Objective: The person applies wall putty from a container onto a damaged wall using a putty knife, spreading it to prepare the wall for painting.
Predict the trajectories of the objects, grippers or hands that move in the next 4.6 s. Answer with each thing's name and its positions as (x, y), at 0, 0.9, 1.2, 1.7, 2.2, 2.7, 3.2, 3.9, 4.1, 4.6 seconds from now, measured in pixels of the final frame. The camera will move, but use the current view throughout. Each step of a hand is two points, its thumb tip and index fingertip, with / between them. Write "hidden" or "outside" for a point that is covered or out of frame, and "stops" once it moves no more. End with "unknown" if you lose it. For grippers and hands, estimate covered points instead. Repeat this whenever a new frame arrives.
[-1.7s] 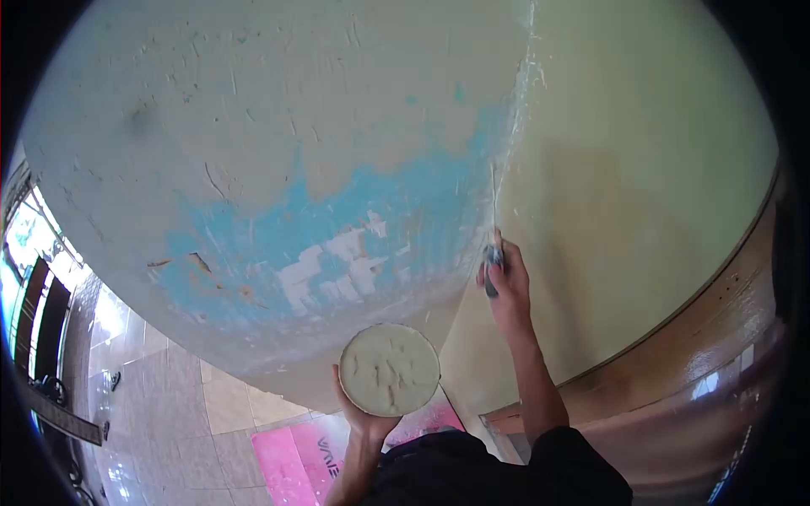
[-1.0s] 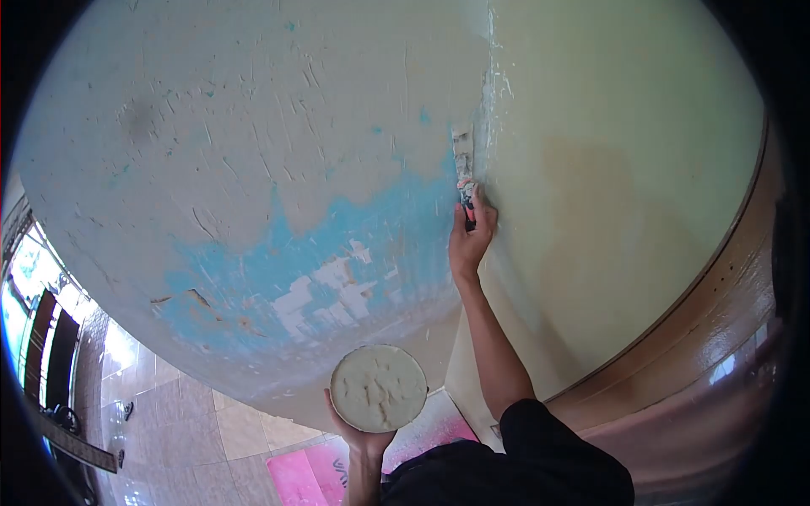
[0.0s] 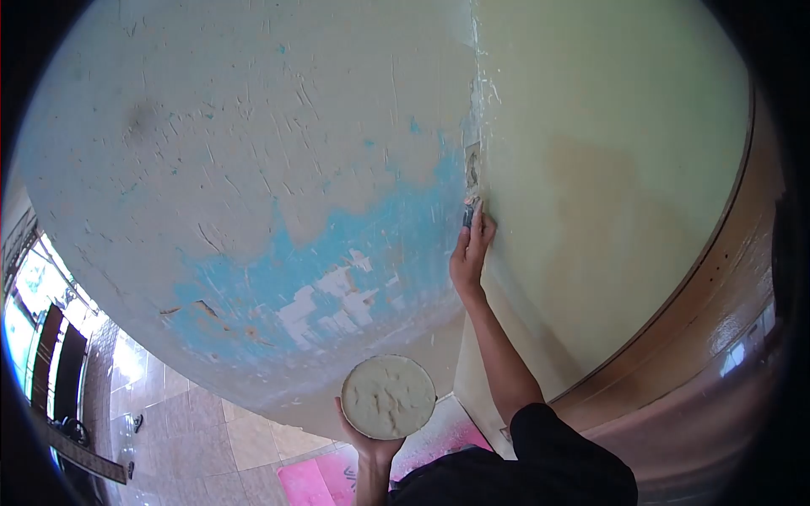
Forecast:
round container of putty: (394, 394) (392, 390) (391, 391) (389, 392) (387, 399) (389, 402) (385, 407) (391, 406) (391, 410) (392, 414)
putty knife with black and orange handle: (472, 192) (463, 178) (465, 229) (464, 229) (459, 238) (456, 243) (452, 246) (469, 216) (458, 193) (468, 175)
right hand: (463, 227)/(478, 201) (463, 221)/(477, 190) (462, 263)/(472, 234) (459, 261)/(469, 231) (454, 273)/(463, 244) (453, 276)/(464, 248) (449, 276)/(460, 247) (463, 250)/(474, 221) (460, 234)/(469, 203) (465, 218)/(476, 185)

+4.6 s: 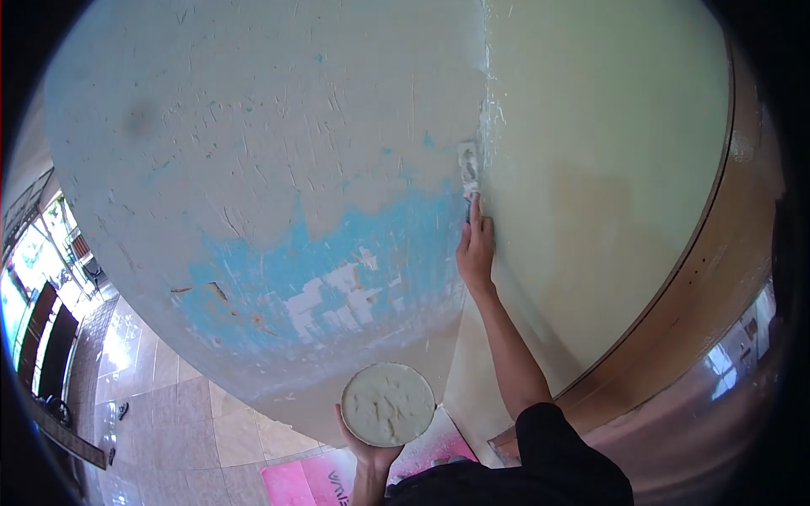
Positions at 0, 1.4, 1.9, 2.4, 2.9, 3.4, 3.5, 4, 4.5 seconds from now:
round container of putty: (387, 405) (362, 406) (344, 423) (342, 424) (348, 415) (355, 403) (357, 400) (369, 402) (357, 407)
putty knife with black and orange handle: (471, 187) (431, 315) (405, 408) (401, 423) (405, 417) (416, 401) (418, 397) (451, 354) (434, 281)
left hand: (336, 407)/(372, 382) (311, 415)/(344, 386) (296, 429)/(327, 401) (296, 428)/(328, 403) (299, 419)/(335, 395) (306, 406)/(339, 384) (308, 403)/(341, 380) (319, 401)/(355, 381) (308, 412)/(340, 388)
right hand: (466, 226)/(478, 196) (459, 330)/(449, 315) (431, 413)/(421, 396) (427, 419)/(408, 409) (431, 419)/(416, 404) (438, 403)/(432, 404) (442, 399)/(435, 405) (455, 379)/(450, 370) (427, 317)/(437, 292)

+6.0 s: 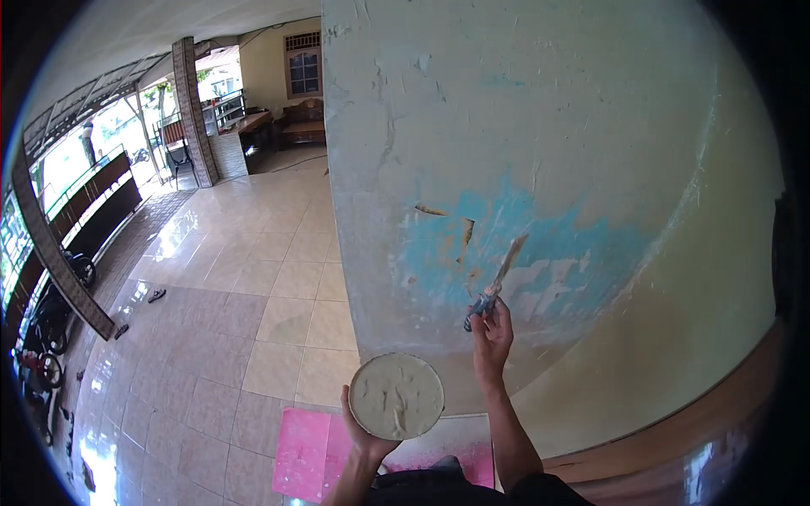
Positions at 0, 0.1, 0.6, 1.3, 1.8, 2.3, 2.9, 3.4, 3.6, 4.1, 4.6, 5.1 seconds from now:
round container of putty: (396, 396) (389, 396) (356, 398) (336, 390) (340, 393) (340, 394) (340, 394) (342, 402) (343, 404) (344, 407) stops
putty knife with black and orange handle: (495, 286) (484, 276) (399, 241) (387, 244) (405, 265) (384, 239) (399, 280) (393, 229) (394, 226) (410, 231) (417, 225) (398, 210)
left hand: (343, 389)/(386, 371) (335, 387)/(379, 371) (305, 389)/(347, 372) (285, 386)/(324, 367) (288, 387)/(329, 369) unknown
right hand: (473, 317)/(487, 294) (459, 312)/(474, 290) (390, 282)/(410, 260) (381, 282)/(395, 255) (390, 293)/(409, 273) (377, 278)/(395, 250) (393, 313)/(411, 287) (389, 269)/(407, 239) (390, 271)/(405, 240) (404, 272)/(418, 244) (409, 269)/(424, 241) (394, 256)/(408, 225)

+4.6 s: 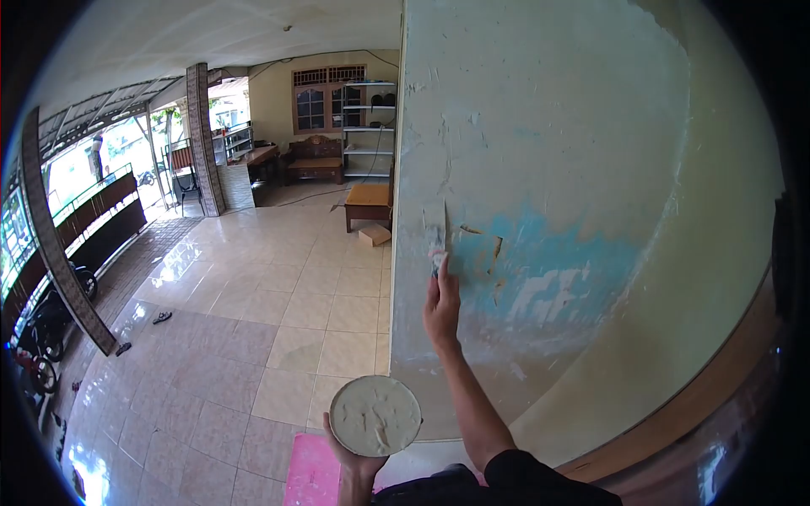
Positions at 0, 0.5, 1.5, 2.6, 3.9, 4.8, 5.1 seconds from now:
round container of putty: (375, 415) (376, 417) (371, 417) (380, 429) (416, 425) (423, 431) (426, 431)
putty knife with black and orange handle: (438, 245) (423, 231) (422, 232) (425, 252) (503, 382) (467, 448) (464, 448)
left hand: (323, 417)/(360, 394) (326, 417)/(363, 396) (321, 419)/(359, 396) (328, 432)/(364, 408) (356, 420)/(399, 400) (369, 419)/(419, 406) unknown
right hand: (432, 284)/(445, 258) (419, 272)/(432, 244) (417, 274)/(433, 248) (418, 299)/(430, 273) (521, 404)/(510, 391) (487, 453)/(485, 437) (484, 453)/(481, 438)

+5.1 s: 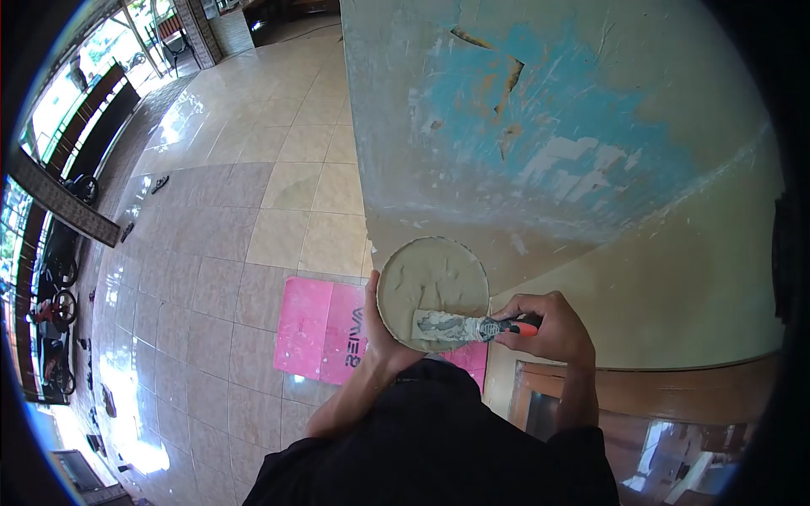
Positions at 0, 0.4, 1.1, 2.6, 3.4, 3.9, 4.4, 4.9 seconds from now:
round container of putty: (435, 295) (438, 296) (428, 293) hidden (393, 297) stops
putty knife with black and orange handle: (478, 328) (481, 327) (485, 312) (466, 104) (502, 97) (501, 109) (473, 118) (473, 123)
right hand: (500, 340)/(498, 319) (507, 341)/(508, 326) (510, 327)/(493, 329) (455, 144)/(478, 119) (477, 141)/(507, 113) (485, 147)/(516, 119) (466, 155)/(486, 126) (466, 157)/(486, 129)

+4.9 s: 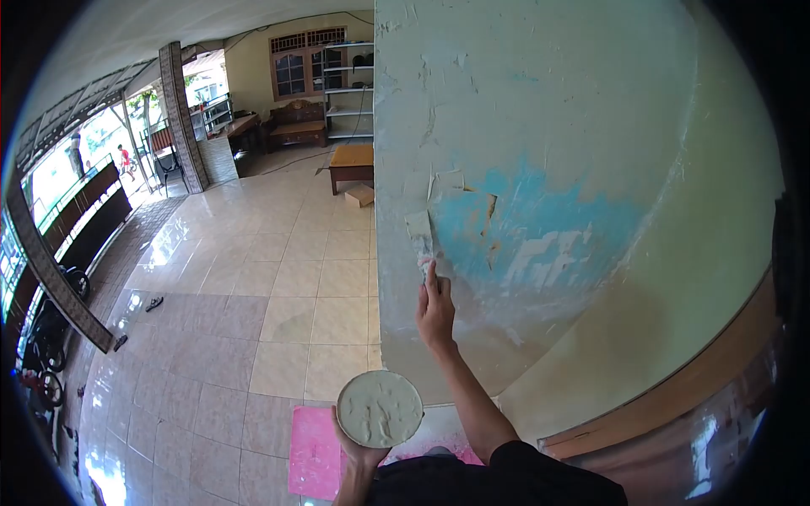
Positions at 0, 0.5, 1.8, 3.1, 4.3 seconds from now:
putty knife with black and orange handle: (424, 253) (435, 259) (468, 221) (457, 296) (430, 285)
right hand: (424, 283)/(435, 256) (430, 288)/(445, 263) (454, 261)/(473, 235) (446, 314)/(463, 295) (428, 308)/(430, 306)

